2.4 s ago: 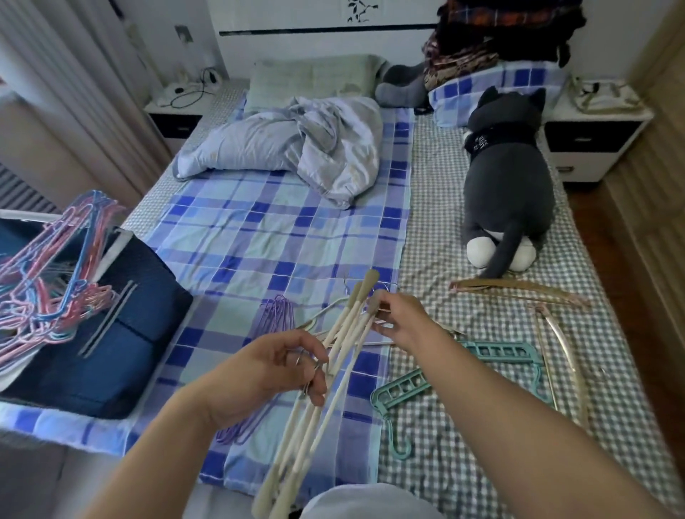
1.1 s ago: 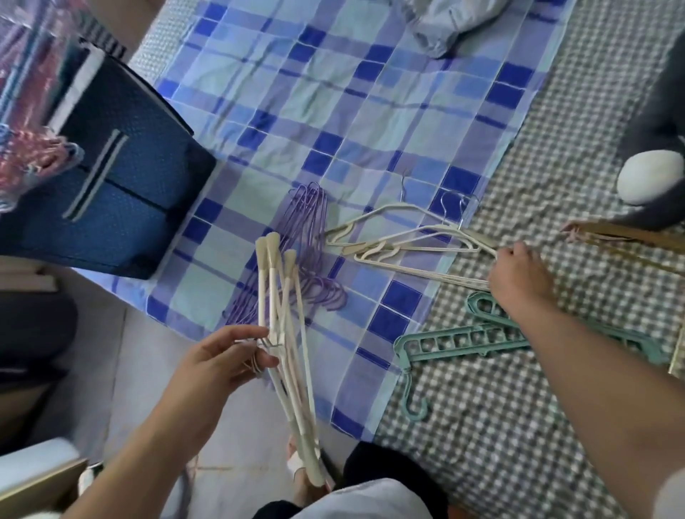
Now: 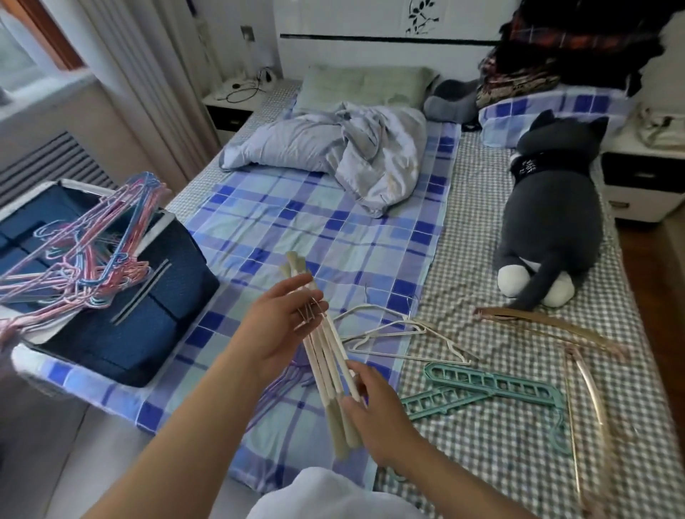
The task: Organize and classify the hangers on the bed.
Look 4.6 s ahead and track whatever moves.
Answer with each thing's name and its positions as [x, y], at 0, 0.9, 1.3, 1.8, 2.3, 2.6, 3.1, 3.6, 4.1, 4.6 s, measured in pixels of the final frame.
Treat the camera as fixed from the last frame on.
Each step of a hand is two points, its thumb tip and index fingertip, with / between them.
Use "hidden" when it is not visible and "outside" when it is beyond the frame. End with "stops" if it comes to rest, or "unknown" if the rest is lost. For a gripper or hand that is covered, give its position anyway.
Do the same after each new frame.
bunch of cream hangers: [321, 353] [282, 383] [314, 386] [323, 373] [298, 373] [312, 361] [315, 371] [315, 368] [293, 377] [296, 381]
cream plastic hanger: [337, 348] [312, 397] [326, 403] hidden hidden hidden hidden hidden hidden hidden
cream plastic hanger: [407, 340] [407, 340] [407, 340] [401, 339] [383, 326] [365, 327] [351, 328] [331, 367] hidden hidden
left hand: [313, 293]/[317, 280] [277, 343]/[289, 330] [299, 360]/[315, 347] [305, 376]/[320, 363] [286, 354]/[294, 339] [292, 335]/[294, 317] [309, 320]/[310, 301] [288, 326]/[294, 314] [272, 362]/[281, 352] [275, 361]/[284, 355]
right hand: [342, 393]/[338, 365] [360, 302]/[359, 307] [384, 309]/[379, 322] [458, 353]/[455, 343] [437, 338]/[438, 343] [382, 374]/[380, 372] [354, 393]/[349, 387] [379, 389]/[377, 382] [409, 319]/[407, 310] [403, 330]/[405, 333]

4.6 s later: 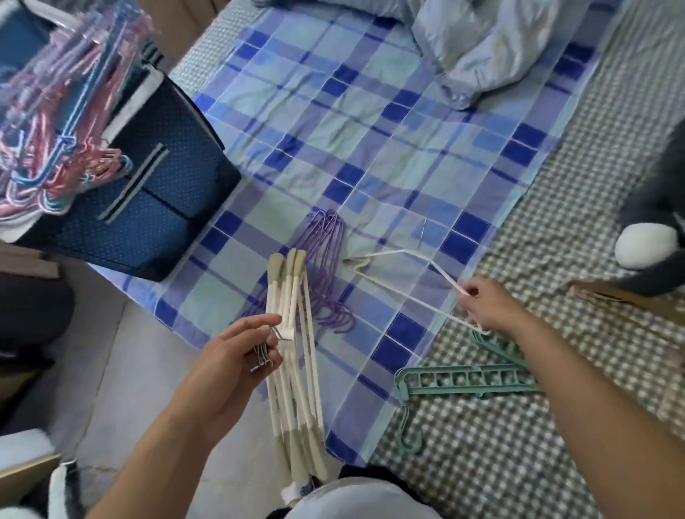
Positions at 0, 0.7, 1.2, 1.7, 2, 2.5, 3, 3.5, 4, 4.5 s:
bunch of cream hangers: [293, 364] [344, 360] [329, 330] [345, 365] [357, 358] [372, 335] [377, 328] [377, 312] [380, 310] [383, 309]
cream plastic hanger: [412, 280] [445, 327] [470, 327] [413, 357] [381, 390] [392, 359] [404, 351] [409, 334] [442, 336] [432, 332]
left hand: [269, 333]/[284, 322] [365, 266]/[380, 309] [420, 239]/[440, 277] [433, 257]/[462, 308] [424, 271]/[444, 306] [435, 238]/[461, 268] [440, 245]/[459, 268] [409, 287]/[414, 291] [404, 292]/[417, 293] [394, 303]/[402, 299]
right hand: [457, 296]/[459, 301] [436, 418]/[437, 429] [396, 400]/[409, 384] [386, 447]/[389, 457] [356, 441]/[361, 445] [342, 438]/[364, 430] [357, 425]/[364, 435] [451, 494]/[450, 481] [498, 442]/[488, 434] [473, 369]/[463, 370]

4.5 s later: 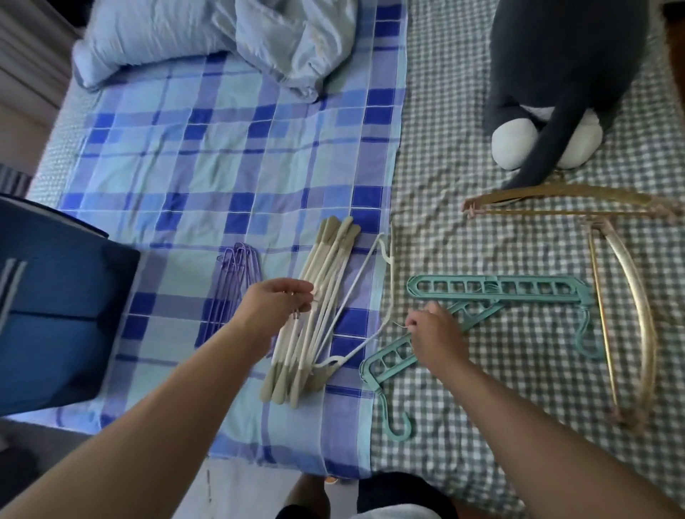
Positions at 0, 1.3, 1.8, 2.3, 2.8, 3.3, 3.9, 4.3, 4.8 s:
bunch of cream hangers: [310, 312] [304, 325] stops
teal multi-slot hanger: [401, 353] [464, 379] [455, 385] [419, 326] [445, 305] [450, 301] [457, 303] [457, 303] [438, 304]
teal multi-slot hanger: [498, 288] [498, 288] [478, 288] [513, 310] [504, 304] outside outside [623, 258] [479, 321]
gold metal hanger: [624, 321] [624, 321] [624, 321] [624, 321] [624, 321] [624, 321] [570, 315] [564, 344] [564, 344]
left hand: [304, 301]/[309, 293] [399, 417]/[377, 379] [378, 417]/[380, 401] [407, 397]/[388, 395] [441, 378]/[430, 357] [462, 395]/[464, 386] [568, 389]/[573, 390] [468, 424]/[471, 412] [441, 409]/[423, 400]
right hand: [421, 325]/[413, 331] [523, 396]/[483, 356] [506, 306]/[512, 275] [504, 342]/[544, 336] [489, 332]/[523, 328] outside outside/[663, 317] [600, 285]/[594, 290] [463, 346]/[500, 340]

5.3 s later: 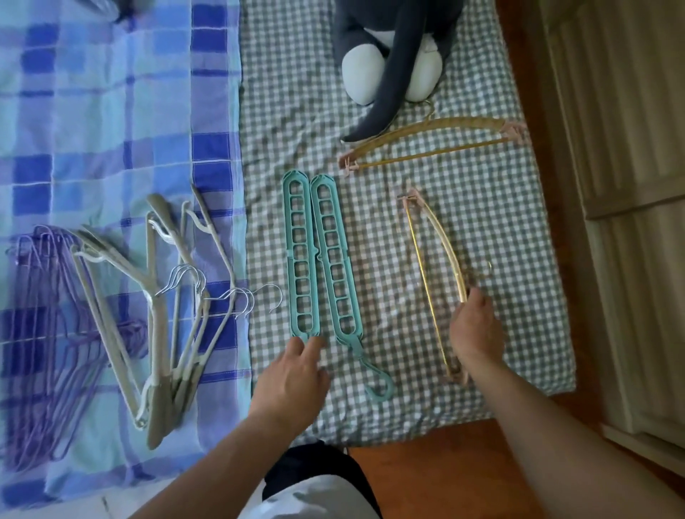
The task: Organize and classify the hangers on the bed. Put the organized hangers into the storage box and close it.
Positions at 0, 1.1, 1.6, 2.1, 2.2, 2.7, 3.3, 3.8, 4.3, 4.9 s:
gold metal hanger: [433, 138] [508, 216] [499, 268] [401, 292] [403, 291] [396, 302] stops
left hand: [327, 361]/[328, 337] [261, 393]/[271, 385] [217, 424]/[225, 401] [193, 451]/[196, 421] [187, 465]/[191, 436] outside unknown
right hand: [462, 302]/[475, 292] [469, 258]/[490, 240] [483, 350]/[523, 287] [449, 385]/[458, 332] [433, 391]/[426, 352] [378, 391]/[386, 340] outside unknown

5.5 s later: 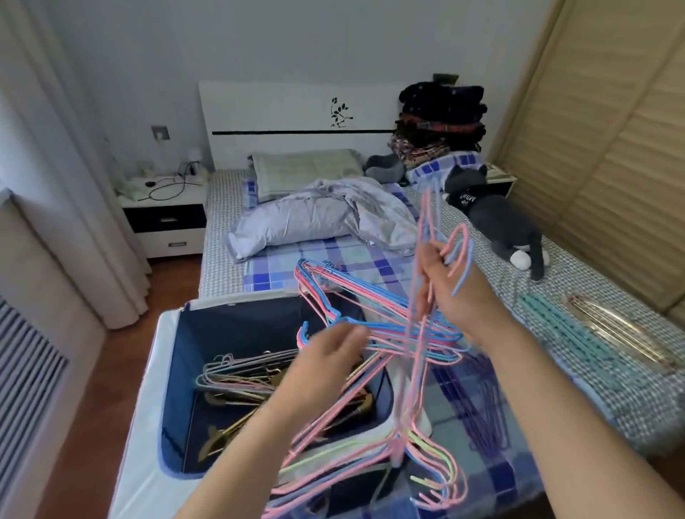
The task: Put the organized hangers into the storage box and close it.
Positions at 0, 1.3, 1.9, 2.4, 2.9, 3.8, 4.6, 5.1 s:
pair of pink and lavender hangers: [420, 310] [591, 299] [432, 201] outside outside outside outside [184, 490]
bunch of pink and blue hangers: [364, 316] [366, 240] [146, 382] outside outside outside outside outside
bunch of pink, green and blue hangers: [359, 439] [359, 439] [359, 439] [359, 439] [359, 439] [357, 429] [354, 391] [332, 356]
left hand: [358, 327]/[368, 336] [404, 142]/[403, 133] [187, 120]/[197, 128] unknown
right hand: [421, 241]/[421, 274] [545, 223]/[551, 245] [441, 127]/[478, 173] outside outside [363, 494]/[347, 482] [378, 426]/[387, 419] [358, 387]/[367, 373]

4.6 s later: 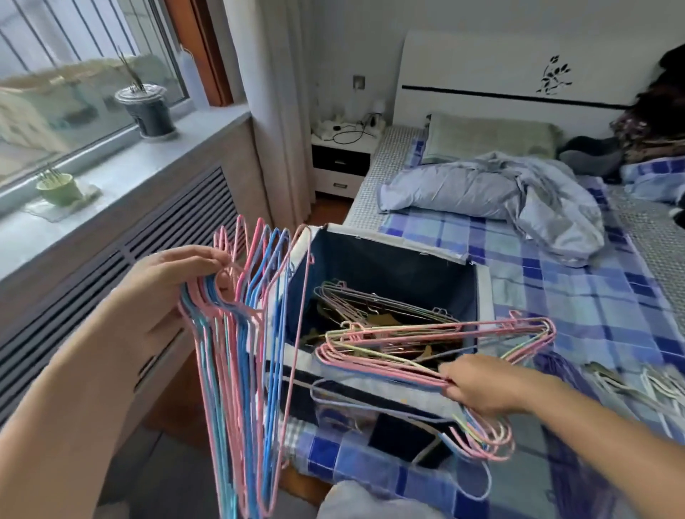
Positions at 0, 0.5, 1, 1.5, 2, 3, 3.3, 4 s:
pair of pink and lavender hangers: [280, 369] [281, 340] [258, 330] [186, 313] [213, 328] hidden hidden hidden
bunch of pink and blue hangers: [238, 364] [240, 334] [220, 320] [154, 311] [176, 326] [215, 325] [208, 332] [184, 350]
bunch of pink, green and blue hangers: [433, 353] [430, 318] [447, 392] [399, 230] [383, 289] [384, 293] [377, 283] [357, 289]
left hand: [219, 269]/[232, 262] [236, 238]/[241, 234] [228, 241]/[240, 239] [171, 238]/[179, 239] [173, 274]/[182, 275] [195, 289]/[204, 286] [187, 293]/[196, 290] [182, 308]/[189, 310]
right hand: [442, 389]/[453, 389] [436, 343]/[450, 335] [458, 427]/[457, 421] [357, 271]/[364, 276] [370, 308]/[373, 312] [375, 314]/[378, 307] [368, 304]/[374, 294] [364, 351]/[361, 345]

